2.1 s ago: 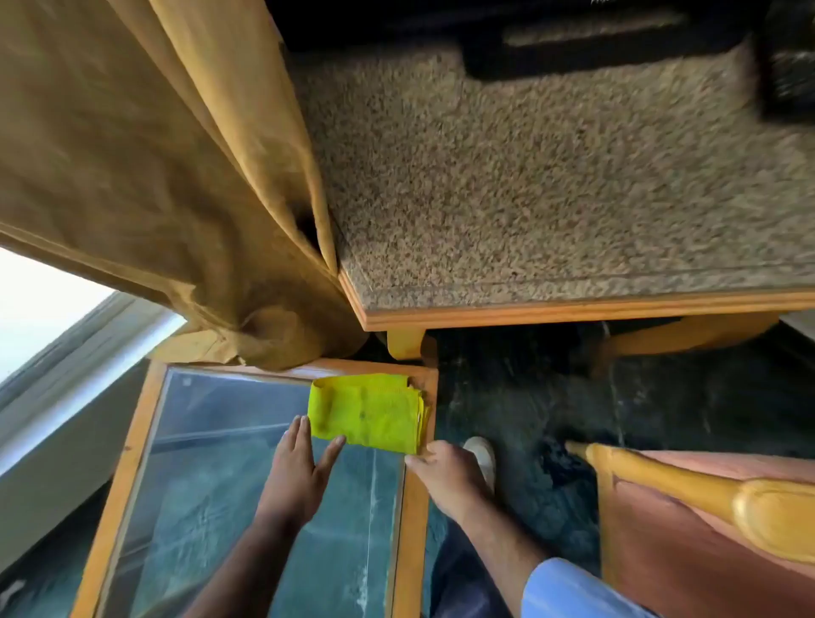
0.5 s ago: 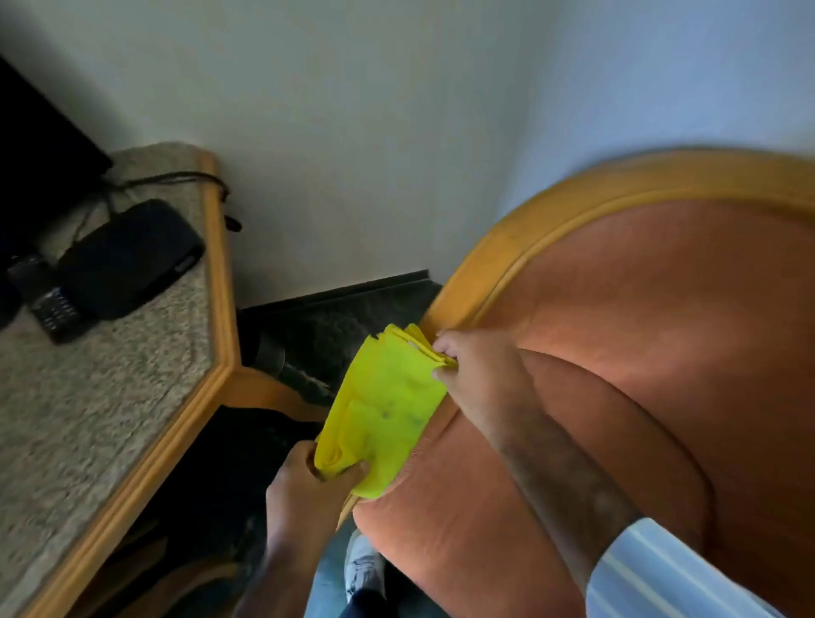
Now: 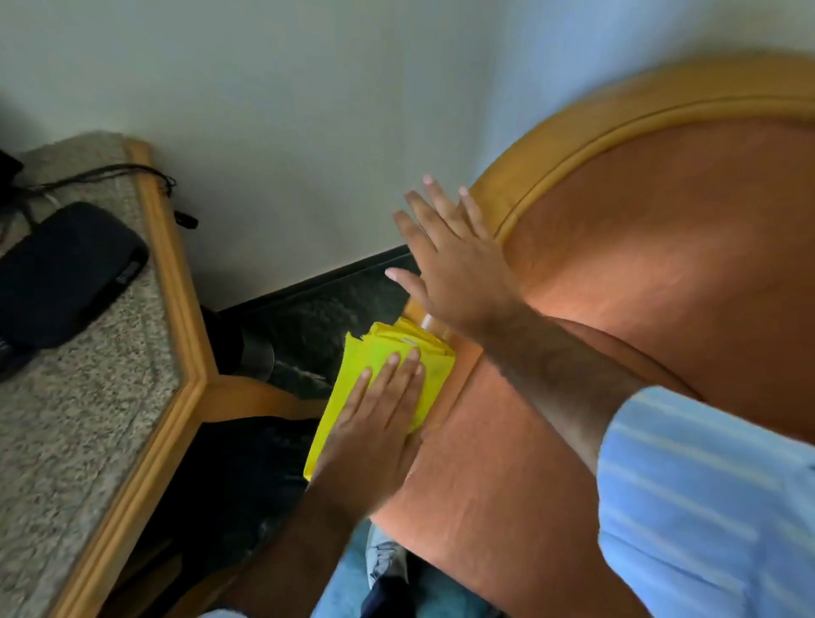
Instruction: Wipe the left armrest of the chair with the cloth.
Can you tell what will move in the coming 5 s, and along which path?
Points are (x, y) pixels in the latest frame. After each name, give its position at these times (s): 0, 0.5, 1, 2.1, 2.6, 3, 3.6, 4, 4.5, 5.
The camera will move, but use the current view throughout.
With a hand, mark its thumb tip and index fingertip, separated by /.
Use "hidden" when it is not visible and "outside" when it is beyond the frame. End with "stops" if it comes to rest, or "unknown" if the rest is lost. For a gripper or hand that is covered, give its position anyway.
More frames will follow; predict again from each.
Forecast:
folded yellow cloth: (378, 395) (373, 412) (347, 464) (342, 459) (364, 412) (375, 403) (373, 393) (326, 486) (383, 391) (316, 502)
left hand: (418, 430)/(407, 372) (416, 447)/(410, 391) (395, 498)/(383, 437) (385, 517)/(369, 452) (395, 474)/(377, 413) (424, 452)/(405, 387) (420, 439)/(398, 373) (371, 541)/(353, 471) (436, 433)/(412, 371) (364, 552)/(352, 486)

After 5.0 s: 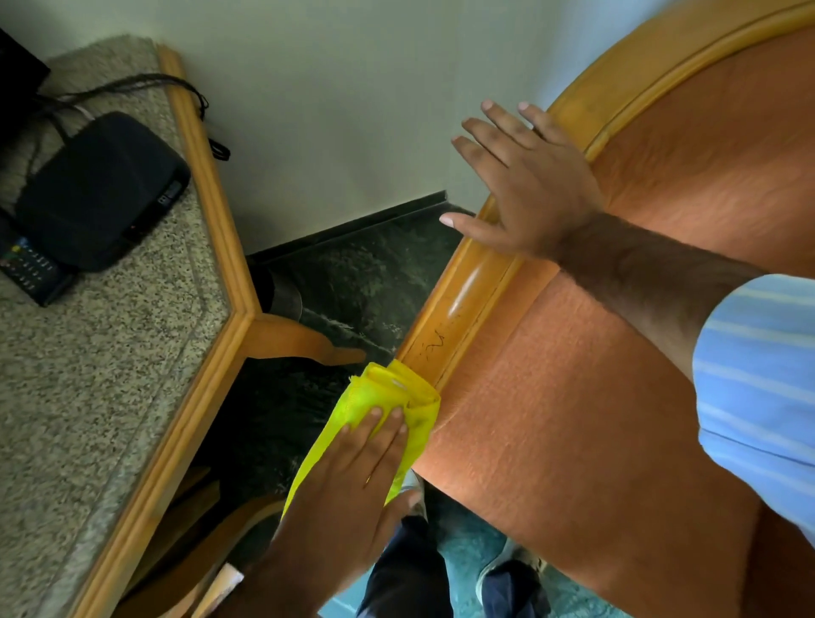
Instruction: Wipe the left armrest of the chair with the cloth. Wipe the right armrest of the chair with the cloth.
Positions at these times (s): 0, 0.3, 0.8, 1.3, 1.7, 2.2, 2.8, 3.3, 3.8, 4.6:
folded yellow cloth: (364, 440) (423, 340) (439, 343) (497, 350) outside outside outside outside outside outside
left hand: (414, 489)/(399, 427) (478, 380)/(456, 323) (430, 366)/(376, 311) (477, 393)/(456, 364) outside outside outside outside outside outside
right hand: (447, 205)/(469, 127) (445, 204)/(465, 130) (473, 207)/(515, 180) (543, 303)/(553, 290) outside outside outside outside outside outside

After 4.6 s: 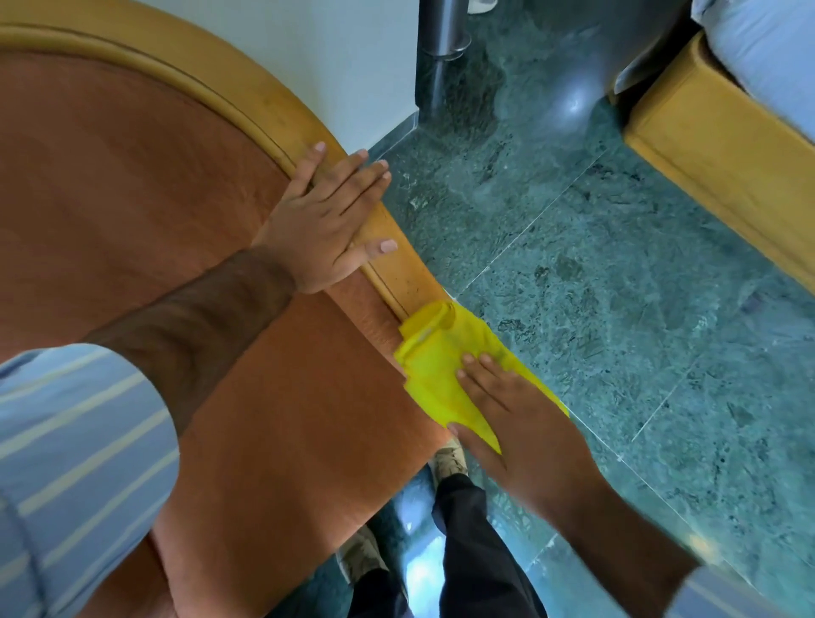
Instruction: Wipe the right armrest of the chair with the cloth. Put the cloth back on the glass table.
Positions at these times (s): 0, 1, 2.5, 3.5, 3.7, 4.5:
folded yellow cloth: (474, 382) (479, 368) (440, 315) outside outside outside
left hand: (387, 236)/(379, 169) (391, 235)/(380, 169) (397, 265)/(388, 244) outside outside outside
right hand: (453, 426)/(462, 374) (428, 431)/(453, 350) (462, 316)/(479, 305) outside outside outside

